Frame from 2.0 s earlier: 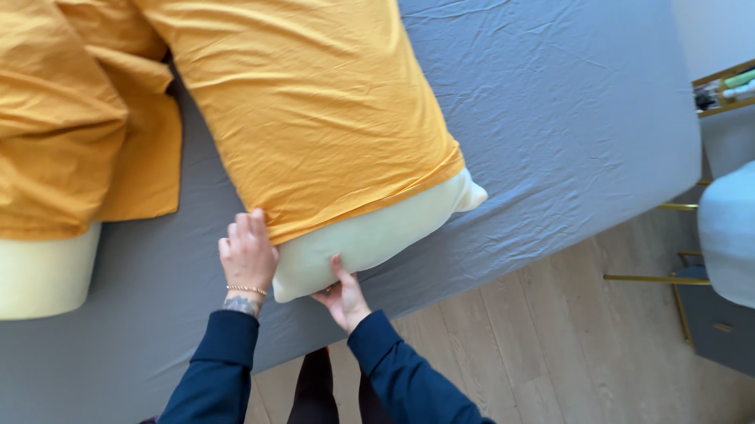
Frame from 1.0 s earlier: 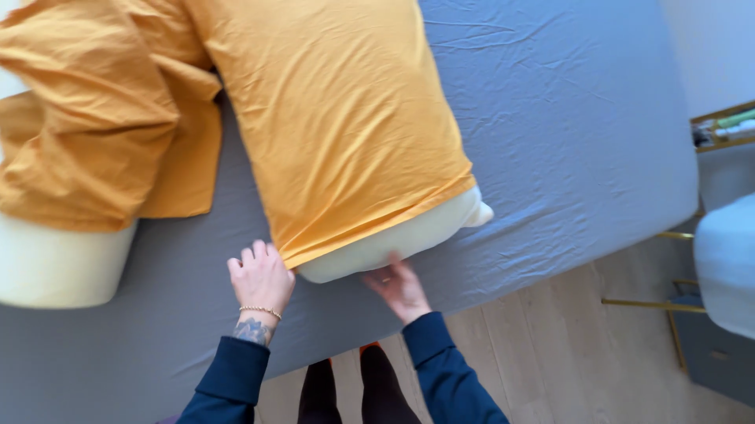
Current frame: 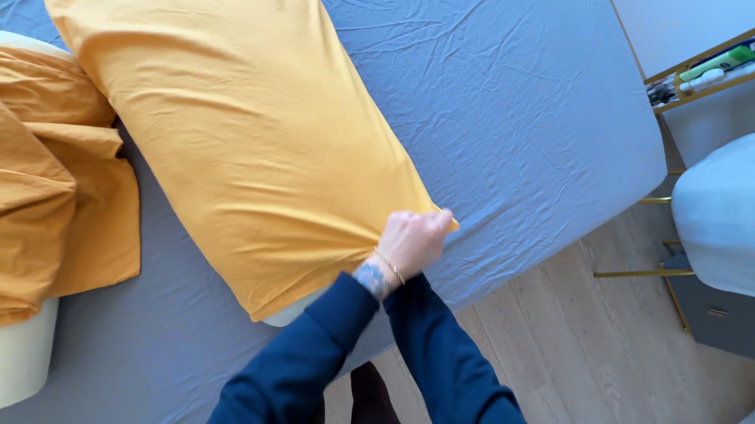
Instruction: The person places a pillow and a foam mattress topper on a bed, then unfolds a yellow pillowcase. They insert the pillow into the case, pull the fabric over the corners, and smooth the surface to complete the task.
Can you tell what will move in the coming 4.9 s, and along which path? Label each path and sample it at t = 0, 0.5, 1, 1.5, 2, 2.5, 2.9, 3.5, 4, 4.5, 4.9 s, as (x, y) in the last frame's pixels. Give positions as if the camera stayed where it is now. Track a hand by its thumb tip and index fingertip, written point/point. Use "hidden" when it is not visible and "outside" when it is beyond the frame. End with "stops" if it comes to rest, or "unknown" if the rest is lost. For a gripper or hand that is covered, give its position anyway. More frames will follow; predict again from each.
yellow pillowcase: (254, 147) (245, 146) (266, 145) (237, 133) (185, 158) (517, 288) outside outside outside outside outside
white soft pillow: (293, 311) (334, 279) (389, 234) (367, 242) (310, 322) outside outside outside outside outside outside
left hand: (443, 224)/(441, 225) (252, 293)/(240, 263) (242, 322)/(242, 321) (236, 322)/(236, 321) (46, 419)/(68, 386) (252, 397)/(243, 390) outside outside outside outside outside
right hand: (386, 217)/(385, 202) (352, 259)/(361, 248) (282, 224)/(281, 217) (336, 257)/(392, 231) (429, 215)/(428, 218) (754, 391)/(733, 384) outside outside unknown

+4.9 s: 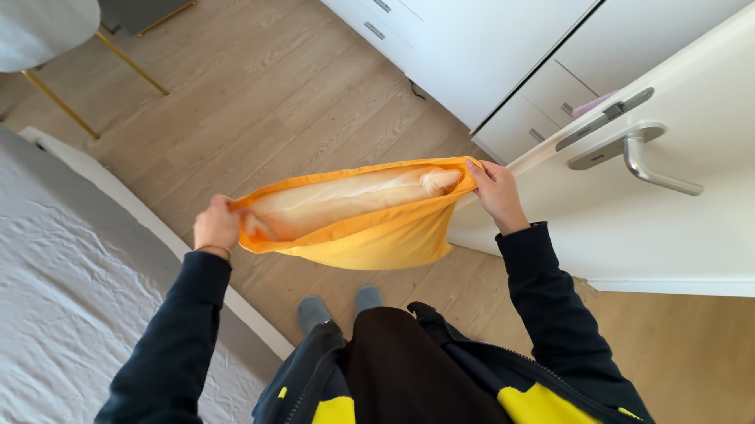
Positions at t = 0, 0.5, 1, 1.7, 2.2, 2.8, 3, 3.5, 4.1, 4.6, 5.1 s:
yellow pillowcase: (360, 233) (387, 229) (368, 216) (348, 223) (324, 242) (322, 257) (302, 265) outside hidden outside outside
white soft pillow: (342, 203) (394, 199) (358, 166) (358, 185) (315, 211) (326, 220) (295, 230) outside outside outside outside
left hand: (241, 209)/(232, 205) (277, 203)/(280, 200) (174, 163)/(179, 162) (165, 171)/(172, 171) (159, 188)/(158, 187) (162, 243)/(166, 244) (122, 264)/(130, 270) outside unknown
right hand: (471, 162)/(463, 173) (513, 176)/(520, 186) (538, 150)/(532, 158) (524, 187)/(527, 198) (478, 211)/(484, 214) (471, 189)/(484, 206) (439, 185)/(447, 198) (210, 96)/(225, 117) outside outside outside

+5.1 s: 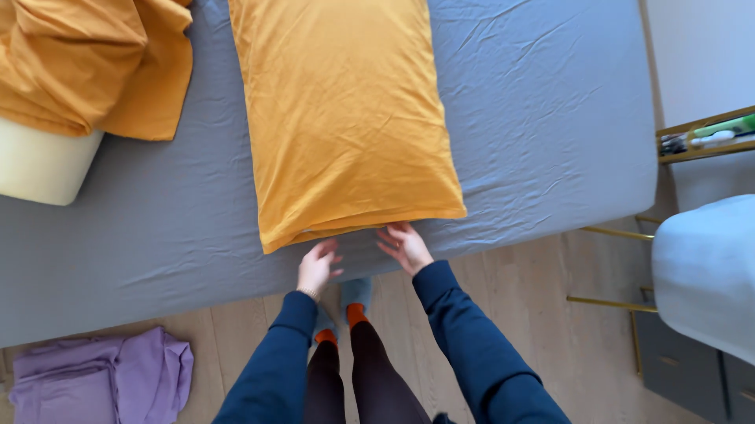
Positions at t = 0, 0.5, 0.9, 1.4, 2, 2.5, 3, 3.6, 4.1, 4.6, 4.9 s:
yellow pillowcase: (342, 112) (348, 115) (339, 112) (346, 103) (334, 78) (326, 72) (309, 70) (297, 82) (305, 99) (324, 112) (323, 117)
white soft pillow: (325, 172) (314, 203) (301, 198) (311, 188) (316, 160) (328, 146) (387, 142) (272, 156) (364, 189) (344, 215) (336, 225)
left hand: (330, 252)/(334, 242) (327, 216)/(329, 202) (317, 194)/(316, 187) (334, 205)/(331, 203) (339, 184)/(330, 179) (291, 211)/(298, 198) (288, 178)/(292, 168) (228, 180)/(229, 170) (246, 183)/(248, 179) (272, 206)/(273, 204) (278, 229)/(279, 220)
right hand: (393, 230)/(391, 218) (396, 202)/(392, 175) (382, 199)/(375, 168) (421, 162)/(381, 145) (442, 131)/(366, 116) (330, 163)/(376, 103) (311, 155)/(260, 138) (330, 155)/(294, 142) (293, 194)/(254, 180) (310, 217)/(292, 199) (385, 234)/(384, 223)

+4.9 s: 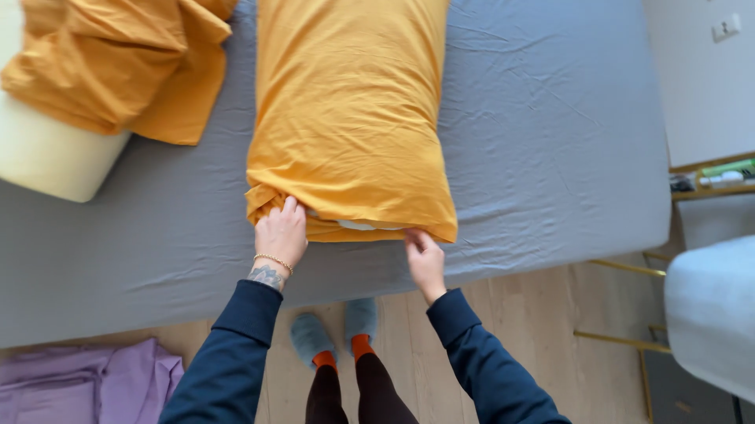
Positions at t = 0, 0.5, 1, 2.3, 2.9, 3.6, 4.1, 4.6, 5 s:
yellow pillowcase: (350, 112) (345, 112) (349, 115) (347, 108) (335, 100) (343, 112) (347, 107) (350, 104) (335, 101)
white soft pillow: (357, 225) (350, 217) (353, 209) (421, 194) (419, 200) (416, 207) (431, 203) (451, 199) hidden
left hand: (297, 225)/(299, 215) (388, 237)/(385, 221) (397, 226)/(400, 219) (430, 185)/(438, 183) (409, 206)/(409, 209) (404, 219)/(394, 213) (429, 211)/(441, 189) (455, 202)/(461, 186) (428, 222)/(436, 219)
right hand: (408, 238)/(407, 226) (397, 219)/(400, 195) (388, 191)/(386, 183) (407, 212)/(404, 202) (440, 208)/(432, 202) (441, 209)/(440, 205) (444, 206)/(445, 200) (452, 211)/(454, 205) (451, 208)/(458, 200)

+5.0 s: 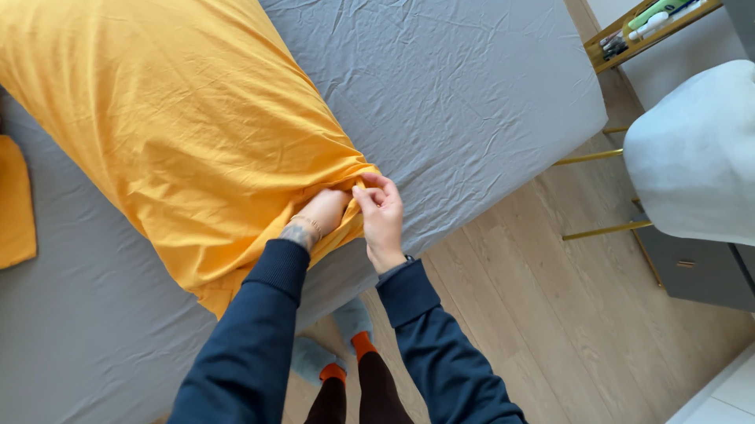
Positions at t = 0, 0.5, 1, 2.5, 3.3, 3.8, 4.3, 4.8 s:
yellow pillowcase: (177, 124) (207, 151) (225, 145) (220, 151) (210, 151) (212, 185) (207, 172) (221, 168)
left hand: (355, 205)/(363, 199) (290, 245)/(302, 205) (281, 286)/(278, 249) (232, 288)/(225, 279) (153, 354)/(137, 339) (168, 273)/(138, 238) (198, 217)/(148, 198) (152, 209)/(159, 224)
right hand: (357, 189)/(364, 175) (328, 250)/(330, 237) (307, 225)/(294, 206) (401, 215)/(382, 207) (412, 227)/(412, 224) (359, 230)/(360, 197) (238, 200)/(253, 152) (305, 194)/(305, 198)

